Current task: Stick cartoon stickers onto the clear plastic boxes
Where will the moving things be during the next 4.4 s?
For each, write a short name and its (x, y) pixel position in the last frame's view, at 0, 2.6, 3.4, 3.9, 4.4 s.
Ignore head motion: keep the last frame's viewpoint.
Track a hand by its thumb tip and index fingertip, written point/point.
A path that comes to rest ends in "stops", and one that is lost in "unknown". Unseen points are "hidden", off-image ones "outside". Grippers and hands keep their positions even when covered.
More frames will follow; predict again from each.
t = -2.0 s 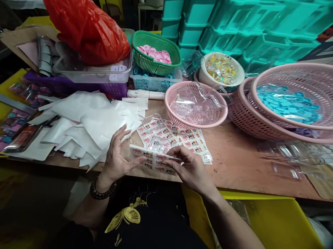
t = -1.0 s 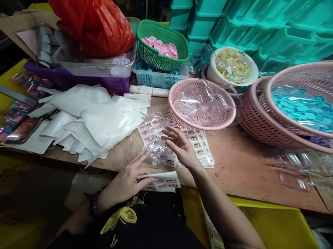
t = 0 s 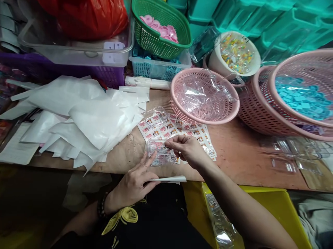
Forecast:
cartoon sticker sheet with white backing: (168, 180) (162, 132) (223, 221) (206, 197) (170, 177)
clear plastic box: (160, 151) (245, 228) hidden hidden hidden
left hand: (157, 179)/(158, 181) (161, 136)/(154, 141) (228, 217)/(215, 203) (208, 195)/(195, 176) (165, 170)/(160, 168)
right hand: (161, 142)/(168, 146) (235, 220)/(232, 217) (236, 241)/(237, 240) (216, 202)/(213, 196) (224, 103)/(219, 107)

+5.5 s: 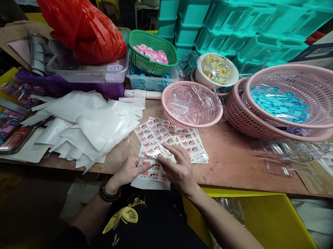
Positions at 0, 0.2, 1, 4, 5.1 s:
cartoon sticker sheet with white backing: (152, 174) (149, 184) (122, 184) (164, 157) (166, 175)
left hand: (153, 165)/(151, 170) (147, 168)/(145, 174) (150, 154)/(147, 138) (144, 132)/(146, 144) (157, 162)/(155, 160)
right hand: (160, 161)/(157, 161) (161, 167)/(154, 172) (161, 150)/(159, 139) (170, 167)/(174, 160) (218, 134)/(225, 118)

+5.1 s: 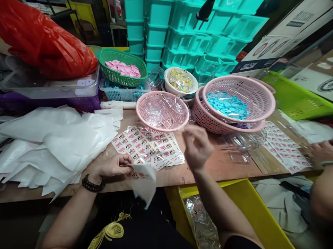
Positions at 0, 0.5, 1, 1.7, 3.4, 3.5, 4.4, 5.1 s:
cartoon sticker sheet with white backing: (143, 181) (105, 190) (103, 184) (113, 197) (139, 183) (145, 179) (146, 176) (145, 169)
clear plastic box: hidden (150, 125) (144, 152) (136, 156) (212, 228) (205, 232) hidden hidden
left hand: (133, 170)/(132, 167) (120, 141)/(136, 155) (125, 145)/(136, 155) (131, 162)/(138, 152) (144, 149)/(141, 143) (148, 149)/(145, 143) (145, 162)/(145, 158) (136, 161)/(135, 162)
right hand: (182, 135)/(182, 121) (163, 136)/(154, 128) (157, 158)/(147, 156) (138, 153)/(146, 156) (214, 233)/(216, 223) (212, 244)/(208, 232) (146, 162)/(148, 162) (158, 142)/(157, 127)

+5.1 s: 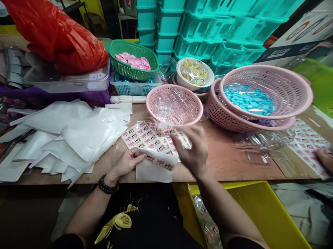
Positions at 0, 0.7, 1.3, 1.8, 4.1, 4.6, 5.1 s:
cartoon sticker sheet with white backing: (155, 165) (117, 183) (122, 183) (122, 184) (152, 174) (155, 172) (156, 180)
clear plastic box: (165, 129) (151, 142) (149, 148) (146, 149) hidden hidden hidden
left hand: (147, 156)/(146, 157) (139, 147)/(146, 132) (141, 150)/(150, 138) (140, 154)/(149, 138) (144, 148)/(137, 134) (155, 171)/(156, 156) (156, 164)/(156, 166)
right hand: (170, 138)/(170, 123) (158, 142)/(164, 113) (157, 150)/(163, 154) (149, 149)/(159, 151) (161, 160)/(166, 163) (163, 165)/(167, 163) (165, 167)/(172, 167)

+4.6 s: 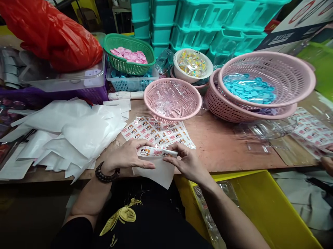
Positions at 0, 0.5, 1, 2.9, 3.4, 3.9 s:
cartoon sticker sheet with white backing: (155, 165) (156, 171) (148, 174) (112, 193) (113, 190) hidden
clear plastic box: hidden hidden hidden (138, 138) (142, 145) hidden
left hand: (155, 164)/(155, 149) (155, 156)/(155, 158) (152, 163)/(148, 162) (131, 139)/(130, 133) (134, 140)/(143, 141) unknown
right hand: (162, 157)/(167, 156) (163, 158)/(171, 159) (169, 162)/(163, 164) (148, 141)/(163, 127) (152, 150)/(170, 129) (170, 148)/(174, 137)

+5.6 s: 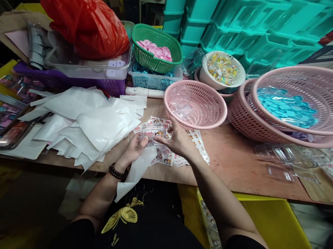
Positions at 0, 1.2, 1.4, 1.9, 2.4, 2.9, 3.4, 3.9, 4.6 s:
cartoon sticker sheet with white backing: (136, 171) (149, 172) (150, 163) (148, 174) (91, 127) (90, 117) stops
clear plastic box: (152, 134) (153, 136) (153, 136) (153, 136) (156, 151) (156, 162) (158, 165) (153, 162) (153, 162)
left hand: (149, 137)/(150, 132) (143, 153)/(138, 138) (144, 154)/(142, 145) (153, 163)/(151, 153) (80, 126)/(53, 117) (145, 157)/(150, 154) (147, 166)/(149, 153) (143, 160)/(146, 150) (143, 160)/(146, 151)
right hand: (154, 137)/(162, 121) (162, 148)/(168, 145) (160, 157)/(165, 146) (156, 157)/(157, 160) (156, 150)/(163, 125) (164, 159)/(175, 154) (175, 165)/(178, 167) (158, 164)/(165, 164) (158, 164)/(164, 162)

